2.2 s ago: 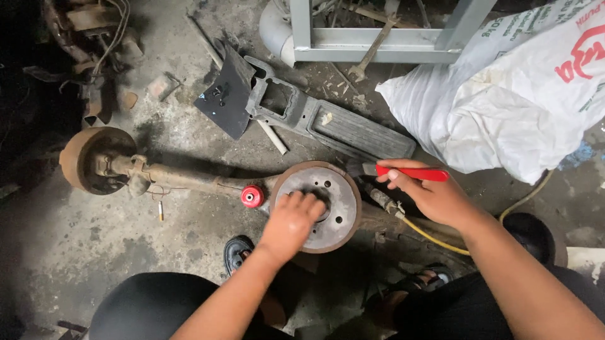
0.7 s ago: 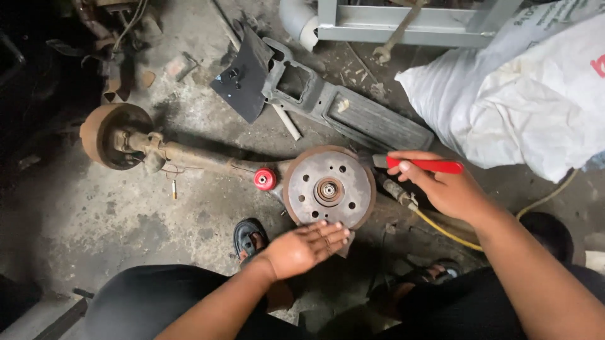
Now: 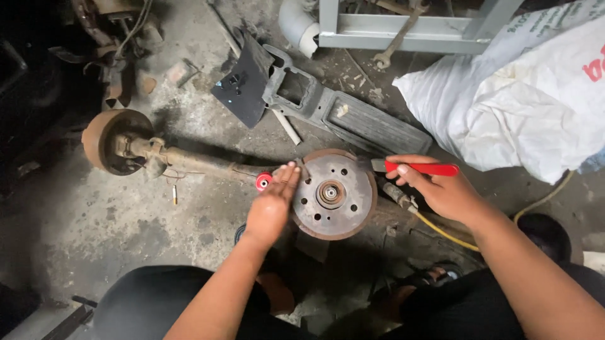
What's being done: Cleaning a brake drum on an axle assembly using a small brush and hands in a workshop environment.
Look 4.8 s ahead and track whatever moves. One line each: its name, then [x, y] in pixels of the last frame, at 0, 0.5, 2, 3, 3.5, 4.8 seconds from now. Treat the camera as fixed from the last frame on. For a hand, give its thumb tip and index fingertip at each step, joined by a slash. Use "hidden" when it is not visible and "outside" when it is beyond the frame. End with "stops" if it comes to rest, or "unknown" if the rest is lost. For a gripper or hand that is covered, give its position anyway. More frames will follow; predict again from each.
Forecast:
red-handled paintbrush: [411, 168] [400, 165] [418, 153] [344, 199] [336, 209] [381, 175]
small brown piece of sandpaper: [302, 171] [341, 156] [319, 148] [273, 203] [280, 202] [281, 178]
left hand: [285, 193]/[298, 170] [321, 186]/[337, 165] [301, 176]/[320, 151] [259, 225]/[262, 229] [277, 215]/[286, 210] [281, 191]/[281, 175]
right hand: [403, 168]/[392, 159] [392, 167]/[382, 156] [411, 153]/[398, 143] [341, 199]/[327, 183] [330, 215]/[318, 202] [362, 178]/[374, 190]

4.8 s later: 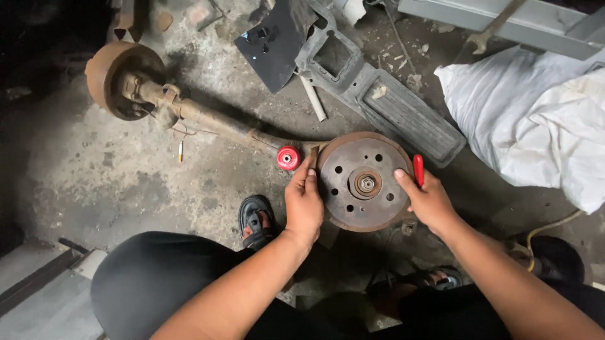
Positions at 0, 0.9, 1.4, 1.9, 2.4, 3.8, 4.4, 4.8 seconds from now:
red-handled paintbrush: [419, 172] [415, 185] [417, 178] [415, 177] [414, 171] [483, 142] [480, 168] [513, 170]
left hand: [311, 172]/[314, 154] [312, 166]/[318, 148] [312, 173]/[318, 152] [314, 170]/[324, 147] [342, 188]/[373, 176] [363, 192]/[373, 180] [381, 183]/[391, 172] [406, 215]/[417, 206]
right hand: [399, 172]/[406, 186] [393, 179]/[409, 181] [397, 171]/[411, 171] [391, 171]/[409, 170] [391, 171]/[407, 169] [492, 140]/[472, 132] [483, 167]/[469, 163] [518, 170]/[501, 162]

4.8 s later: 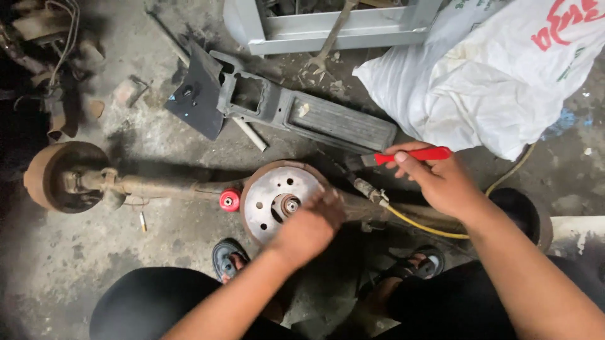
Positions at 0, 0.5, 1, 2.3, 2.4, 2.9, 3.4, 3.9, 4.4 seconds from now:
red-handled paintbrush: [399, 157] [395, 156] [386, 159] [332, 174] [328, 175] [331, 173] [304, 216] [227, 211] [222, 228]
small brown piece of sandpaper: hidden hidden hidden hidden hidden [281, 211] [281, 236] [306, 199] [278, 205]
left hand: [334, 223]/[343, 212] [297, 185]/[306, 175] [277, 186]/[290, 168] [254, 231]/[260, 213] [255, 230]/[264, 218] [262, 238]/[273, 218] [290, 244]/[285, 238] [248, 207]/[254, 202] [234, 219]/[240, 208]
right hand: [399, 157]/[390, 152] [398, 155]/[387, 149] [383, 158]/[374, 155] [332, 173]/[321, 167] [328, 174]/[320, 169] [338, 169]/[333, 170] [299, 230]/[294, 227] [309, 213]/[305, 189] [286, 227]/[273, 226]

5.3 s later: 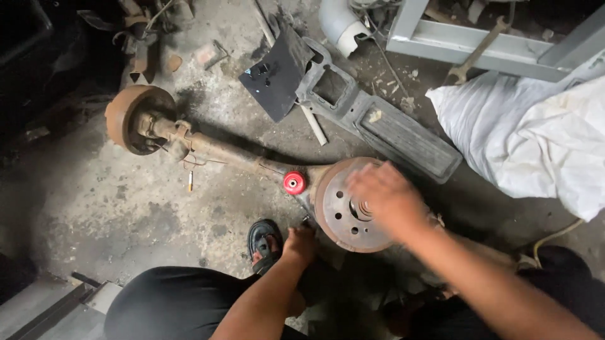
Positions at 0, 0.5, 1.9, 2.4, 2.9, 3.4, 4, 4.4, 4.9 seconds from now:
red wire cup brush: [294, 182] [296, 182] [372, 204] [374, 205] [386, 211] [399, 205] [435, 206] [434, 210] [437, 200]
left hand: [315, 249]/[310, 237] [299, 202]/[288, 165] [372, 219]/[364, 191] [384, 223]/[369, 185] [364, 197]/[365, 165] [359, 191]/[339, 162] [357, 190]/[337, 163] [359, 190]/[339, 162] [357, 199]/[322, 168]
right hand: [367, 196]/[347, 184] [371, 196]/[350, 191] [427, 249]/[440, 246] [382, 239]/[375, 196] [373, 236]/[378, 194] [371, 225]/[389, 200] [411, 213]/[421, 195] [409, 220]/[421, 197] [415, 206]/[423, 192]

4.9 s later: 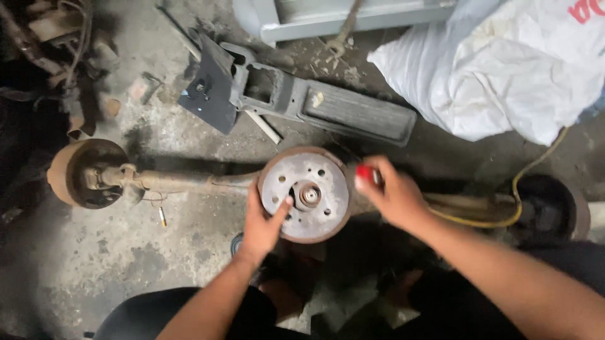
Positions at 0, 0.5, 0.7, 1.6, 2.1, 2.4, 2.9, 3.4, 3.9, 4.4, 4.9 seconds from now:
round brake drum with bolt holes: [305, 195] [307, 192] [309, 190] [318, 191] [317, 195] [317, 195] [318, 194] [313, 201] [307, 201] stops
red wire cup brush: [367, 177] [362, 184] [364, 164] [349, 221] [354, 204] [349, 214] [355, 180] [335, 231] [347, 188] [332, 209] [288, 202]
left hand: [295, 197]/[259, 175] [310, 213]/[257, 182] [298, 198]/[264, 155] [309, 204]/[270, 166] [301, 196]/[278, 157] [301, 195]/[276, 161] [303, 210]/[269, 190] [303, 218]/[260, 188] [282, 190]/[254, 166] [282, 200]/[261, 178] [253, 198]/[262, 178]
right hand: [358, 185]/[365, 168] [354, 196]/[361, 166] [355, 188]/[361, 158] [343, 243]/[339, 209] [342, 229]/[354, 198] [338, 240]/[344, 211] [346, 196]/[353, 162] [331, 249]/[329, 217] [336, 206]/[343, 169] [324, 233]/[321, 194] [288, 223]/[280, 188]

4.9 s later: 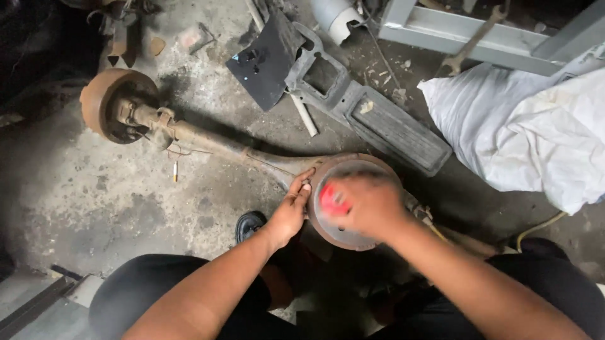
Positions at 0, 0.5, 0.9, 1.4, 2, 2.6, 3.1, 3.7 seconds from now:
red wire cup brush: [335, 198] [351, 159] [312, 200] [320, 170] [348, 163] [390, 198] [402, 197] [401, 191]
left hand: [305, 185]/[315, 168] [303, 191]/[311, 176] [306, 198]/[314, 194] [312, 193]/[316, 194] [306, 191]/[310, 190] [342, 196]/[314, 175] [343, 178]/[315, 174] [346, 178]/[324, 167]
right hand: [329, 218]/[330, 182] [339, 173]/[350, 140] [307, 220]/[311, 191] [316, 192]/[332, 165] [339, 178]/[348, 149] [379, 214]/[395, 194] [390, 209]/[401, 179] [388, 204]/[400, 177]

